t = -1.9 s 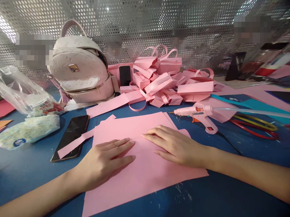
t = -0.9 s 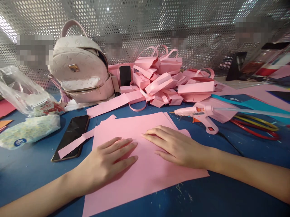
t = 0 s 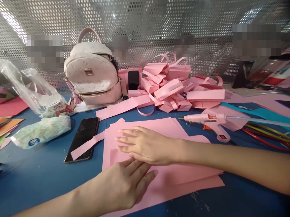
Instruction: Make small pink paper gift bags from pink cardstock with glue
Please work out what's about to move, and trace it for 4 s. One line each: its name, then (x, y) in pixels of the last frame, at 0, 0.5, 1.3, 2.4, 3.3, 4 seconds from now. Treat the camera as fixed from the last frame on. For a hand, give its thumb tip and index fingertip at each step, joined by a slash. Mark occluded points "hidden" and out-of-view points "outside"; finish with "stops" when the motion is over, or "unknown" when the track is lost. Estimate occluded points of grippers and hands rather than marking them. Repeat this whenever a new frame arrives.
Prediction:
pink cardstock sheet: (162, 168) (160, 170) (158, 165) (156, 160) (159, 177) (157, 179)
left hand: (145, 180)/(156, 170) (147, 178)/(156, 170) (144, 181)/(156, 172) (130, 146)/(125, 149) (137, 150)/(130, 160) (148, 169)/(130, 178)
right hand: (128, 155)/(119, 149) (143, 152)/(133, 144) (195, 147)/(191, 142) (153, 145)/(157, 141) (161, 151)/(153, 152) (153, 136)/(146, 117)

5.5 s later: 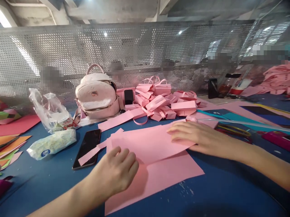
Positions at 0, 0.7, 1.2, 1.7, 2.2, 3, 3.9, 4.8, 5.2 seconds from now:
pink cardstock sheet: (150, 143) (145, 155) (144, 156) (147, 167) (149, 154) (154, 164) (155, 162) (158, 166) (156, 163)
left hand: (129, 161)/(128, 167) (131, 156)/(139, 144) (131, 153)/(139, 142) (130, 151)/(136, 141) (132, 141)/(137, 139) (134, 145)/(132, 156) (129, 142)/(123, 159) (132, 144)/(125, 158) (129, 139)/(121, 156)
right hand: (183, 146)/(174, 143) (147, 155)/(139, 140) (149, 155)/(140, 140) (152, 155)/(151, 151) (149, 151)/(145, 147) (134, 134)/(132, 136) (134, 141)/(135, 137) (135, 127)/(136, 130) (136, 134)/(151, 136)

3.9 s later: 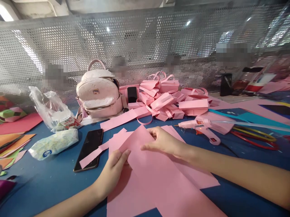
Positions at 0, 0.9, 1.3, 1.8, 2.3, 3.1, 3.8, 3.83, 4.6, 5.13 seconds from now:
pink cardstock sheet: (163, 172) (166, 176) (164, 173) (160, 168) (152, 159) (139, 152) (137, 149) (137, 149) (150, 155) (153, 169)
left hand: (133, 147)/(126, 165) (136, 149)/(128, 163) (132, 144)/(124, 162) (127, 136)/(125, 151) (119, 127)/(119, 138) (112, 122)/(111, 131) (108, 119)/(103, 128) (108, 119)/(103, 128) (119, 129)/(116, 137) (127, 147)/(129, 134)
right hand: (138, 146)/(139, 140) (139, 130)/(141, 132) (141, 138)/(157, 140) (148, 142)/(166, 145) (153, 143)/(169, 150) (163, 158)/(175, 159) (168, 157)/(186, 163) (168, 156)/(186, 163) (138, 165)/(136, 123) (126, 160)/(125, 120)

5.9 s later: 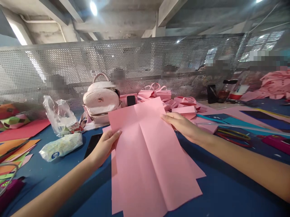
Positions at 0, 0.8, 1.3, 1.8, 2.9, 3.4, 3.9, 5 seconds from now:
pink cardstock sheet: (149, 154) (161, 168) (162, 176) (155, 170) (154, 162) stops
left hand: (125, 130)/(125, 135) (119, 123)/(114, 114) (128, 152)/(134, 142) (130, 157)/(142, 148) (126, 158)/(147, 150) (127, 158)/(146, 151) (131, 158)/(146, 150) (129, 156)/(145, 154)

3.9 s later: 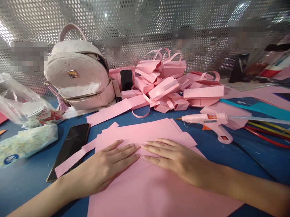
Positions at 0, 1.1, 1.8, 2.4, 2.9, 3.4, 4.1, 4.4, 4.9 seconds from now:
pink cardstock sheet: (151, 178) (151, 179) (150, 178) (150, 178) (152, 178) (152, 180) (153, 189) (153, 192) (152, 195)
left hand: (118, 166)/(142, 156) (115, 163)/(140, 162) (114, 166)/(141, 163) (117, 167)/(140, 163) (117, 168)/(144, 166) (131, 185)/(146, 172) (139, 210)/(146, 178) (140, 211)/(145, 179) outside/(146, 181)
right hand: (160, 162)/(141, 157) (160, 163)/(143, 155) (162, 160)/(143, 154) (162, 160)/(143, 154) (163, 164)/(144, 162) (167, 159)/(151, 161) (137, 167)/(123, 158) (113, 168)/(106, 164) (99, 178)/(91, 168)

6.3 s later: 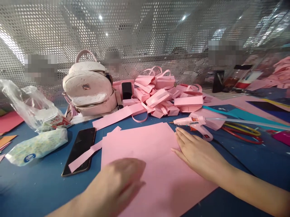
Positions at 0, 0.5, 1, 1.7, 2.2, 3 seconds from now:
pink cardstock sheet: (155, 176) (152, 176) (151, 174) (150, 172) (150, 179) (153, 177)
left hand: (141, 183)/(146, 163) (120, 170)/(115, 162) (109, 161)/(116, 166) (114, 161)/(120, 159) (140, 204)/(142, 164) (104, 187)/(110, 173)
right hand: (175, 146)/(175, 134) (164, 148)/(161, 142) (173, 148)/(174, 152) (173, 159)/(160, 158) (148, 186)/(135, 159) (198, 179)/(188, 153)

